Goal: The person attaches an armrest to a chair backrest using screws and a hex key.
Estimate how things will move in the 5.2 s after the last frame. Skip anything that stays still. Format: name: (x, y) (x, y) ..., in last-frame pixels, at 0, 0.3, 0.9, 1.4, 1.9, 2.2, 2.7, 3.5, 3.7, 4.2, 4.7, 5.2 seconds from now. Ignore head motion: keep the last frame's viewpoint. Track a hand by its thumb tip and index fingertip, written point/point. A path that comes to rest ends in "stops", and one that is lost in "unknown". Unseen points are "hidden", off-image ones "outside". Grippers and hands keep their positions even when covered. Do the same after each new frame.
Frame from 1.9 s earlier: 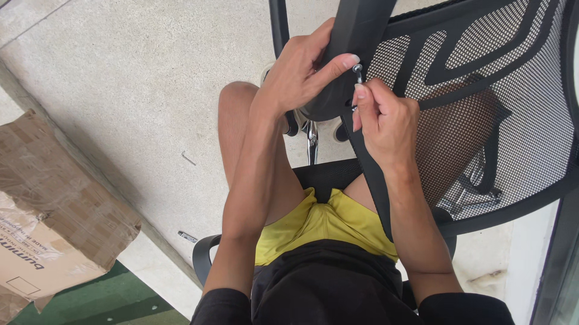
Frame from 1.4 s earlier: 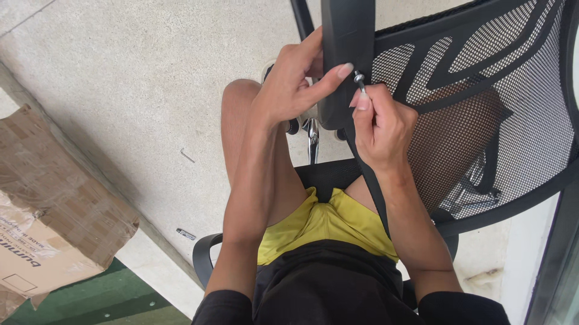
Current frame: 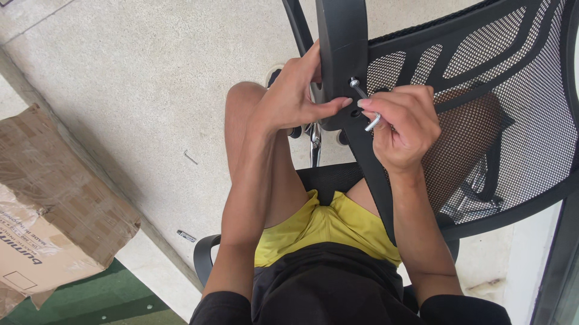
black plastic armrest: (342, 45) (355, 51) (359, 50) (352, 48) (359, 39) (359, 44) (362, 39) (369, 39) (368, 40) (364, 43) (368, 39) (370, 48)
black mesh chair backrest: (475, 117) (477, 124) (480, 143) (504, 133) (515, 127) (513, 147) (518, 141) (520, 150) (521, 147) (519, 149) (522, 145) (522, 154)
silver hex key: (370, 107) (367, 112) (369, 118) (374, 107) (380, 98) (385, 106) hidden hidden hidden (391, 107) (403, 96) (401, 93)
silver screw: (354, 82) (359, 88) (359, 92) (363, 94) (372, 82) (374, 93) (379, 85) (390, 99) stops
left hand: (349, 100)/(347, 42) (355, 104)/(355, 43) (359, 108)/(359, 44) (351, 112)/(353, 56) (360, 105)/(362, 53) (363, 106)/(368, 52) (365, 100)/(367, 49) (372, 102)/(379, 48) (371, 102)/(377, 46) (372, 102)/(377, 53) (372, 100)/(378, 52) (377, 107)/(382, 59)
right hand: (372, 100)/(363, 101) (365, 99)/(364, 104) (358, 126)/(374, 100) (355, 124)/(378, 126) (386, 99)/(367, 127) (390, 106)/(408, 100) (379, 99)/(392, 118) (406, 126)/(402, 108) (393, 118)/(399, 103) (401, 72)/(401, 101) (405, 96)/(415, 92) (402, 93)/(418, 114)

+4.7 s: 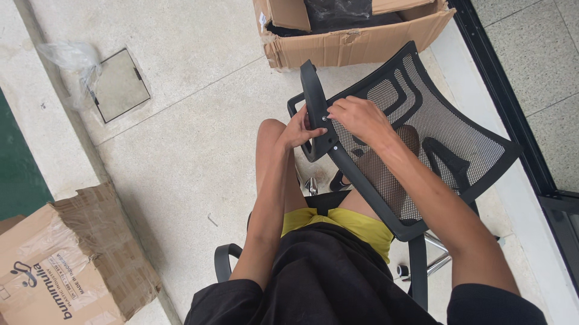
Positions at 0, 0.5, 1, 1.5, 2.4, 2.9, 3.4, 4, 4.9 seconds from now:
black plastic armrest: (315, 101) (314, 103) (313, 103) (313, 100) (314, 101) (311, 100) (312, 103) (310, 102) (305, 81)
black mesh chair backrest: (416, 143) (414, 145) (413, 142) (413, 142) (413, 144) (413, 143) (409, 146) (407, 144) (402, 130)
left hand: (326, 132)/(322, 107) (327, 133)/(323, 108) (325, 133)/(321, 107) (326, 132)/(321, 108) (325, 131)/(322, 107) (324, 129)/(320, 107) (323, 131)/(319, 106) (323, 129)/(319, 105) (317, 111)/(315, 87)
right hand: (329, 115)/(336, 115) (330, 117)/(342, 126) (326, 113)/(333, 119) (325, 122)/(329, 114) (326, 121)/(338, 130) (323, 115)/(325, 113) (324, 121)/(328, 119) (328, 115)/(321, 104) (309, 96)/(317, 114)

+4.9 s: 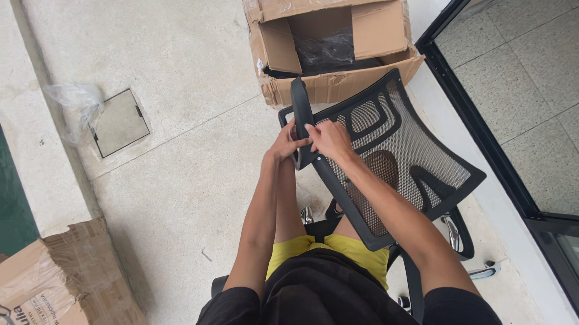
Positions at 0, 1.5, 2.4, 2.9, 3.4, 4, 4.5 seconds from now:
silver hex key: hidden hidden (311, 138) (316, 126) (314, 133) (313, 131) hidden
right hand: (305, 128)/(313, 144) (311, 133)/(319, 137) (314, 140)/(311, 131) (314, 130)/(313, 123) (314, 135)/(312, 127) (313, 130)/(312, 133) (309, 127)/(320, 131)

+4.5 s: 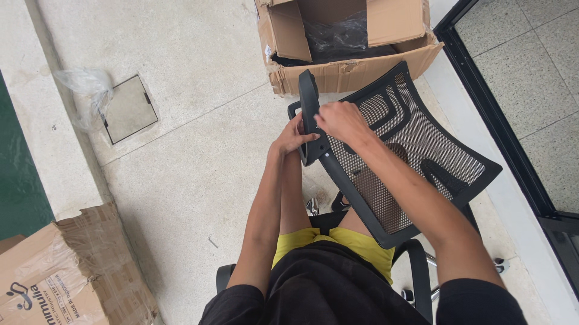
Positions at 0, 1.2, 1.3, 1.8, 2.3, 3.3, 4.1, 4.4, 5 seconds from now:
black plastic armrest: (308, 109) (310, 110) (310, 110) (308, 110) (309, 110) (311, 110) (311, 109) (291, 109) (272, 113)
black mesh chair backrest: (400, 155) (400, 155) (400, 155) (399, 154) (400, 154) (404, 155) (402, 152) (379, 145) (366, 141)
silver hex key: hidden (319, 130) (319, 130) (322, 120) (323, 124) hidden (327, 101) (392, 115) (355, 148)
silver screw: (318, 126) hidden hidden (316, 126) (317, 126) hidden (317, 124) (299, 123) (278, 128)
left hand: (319, 137)/(317, 113) (319, 136)/(317, 113) (319, 137)/(317, 113) (319, 138)/(317, 112) (319, 138)/(318, 114) (320, 137)/(320, 114) (319, 135)/(317, 111) (302, 133)/(294, 108) (284, 139)/(280, 116)
right hand: (317, 117)/(328, 122) (320, 132)/(321, 127) (319, 130)/(323, 127) (324, 122)/(325, 115) (325, 122)/(332, 122) (323, 127)/(325, 126) (332, 96)/(333, 97) (395, 110)/(397, 112) (363, 141)/(362, 143)

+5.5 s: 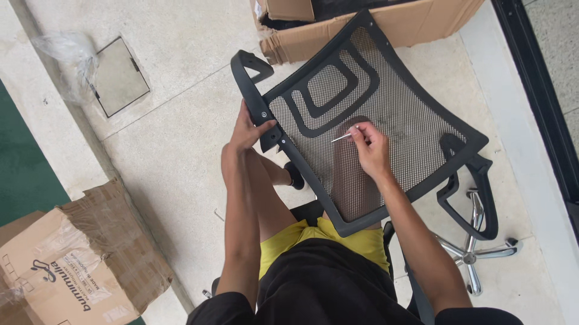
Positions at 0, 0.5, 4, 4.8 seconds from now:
black plastic armrest: (252, 97) (200, 93) (154, 102) (232, 95)
black mesh chair backrest: (369, 126) (311, 130) (275, 125) (334, 177)
silver hex key: (343, 136) (284, 155) hidden (426, 175)
silver screw: (264, 114) (214, 112) (177, 119) (242, 119)
left hand: (274, 123)/(259, 97) (227, 122)/(206, 91) (187, 120)/(175, 109) (255, 125)/(234, 97)
right hand: (352, 131)/(348, 134) (295, 149)/(292, 150) (385, 115)/(371, 113) (418, 185)/(424, 181)

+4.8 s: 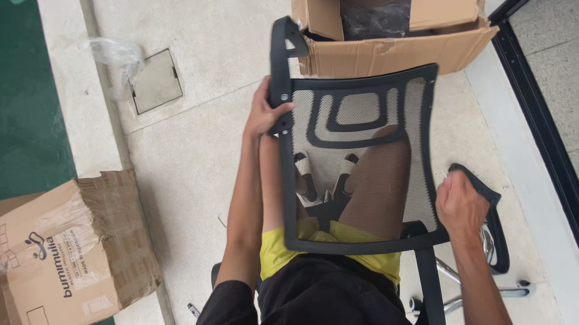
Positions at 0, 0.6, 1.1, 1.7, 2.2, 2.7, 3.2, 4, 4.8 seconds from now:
black plastic armrest: (280, 74) (321, 98) (316, 99) (298, 73) (294, 74) (308, 74) (306, 79) (307, 83) (315, 85)
black mesh chair backrest: (360, 161) (403, 172) (401, 171) (370, 155) (365, 156) (373, 156) (365, 153) (366, 153) (374, 155)
silver hex key: (445, 176) (388, 183) (386, 182) (318, 138) (315, 132) (312, 126) (310, 121) (313, 126) (294, 116)
silver screw: (284, 97) (324, 117) (321, 116) (302, 89) (295, 92) (309, 93) (308, 94) (308, 99) (317, 100)
silver screw: hidden hidden hidden (308, 138) hidden hidden hidden (298, 123) (286, 120)
left hand: (295, 103)/(281, 77) (333, 125)/(317, 95) (320, 140)/(324, 150) (291, 121)/(298, 131) (283, 117)/(291, 126) (295, 123)/(302, 131) (287, 120)/(303, 126) (288, 119)/(305, 133) (299, 127)/(310, 143)
right hand: (437, 186)/(443, 183) (392, 186)/(389, 186) (389, 184)/(385, 183) (323, 144)/(319, 146) (291, 119)/(294, 127) (293, 116)/(302, 124) (293, 116)/(308, 123) (298, 119)/(310, 127) (299, 116)/(295, 107)

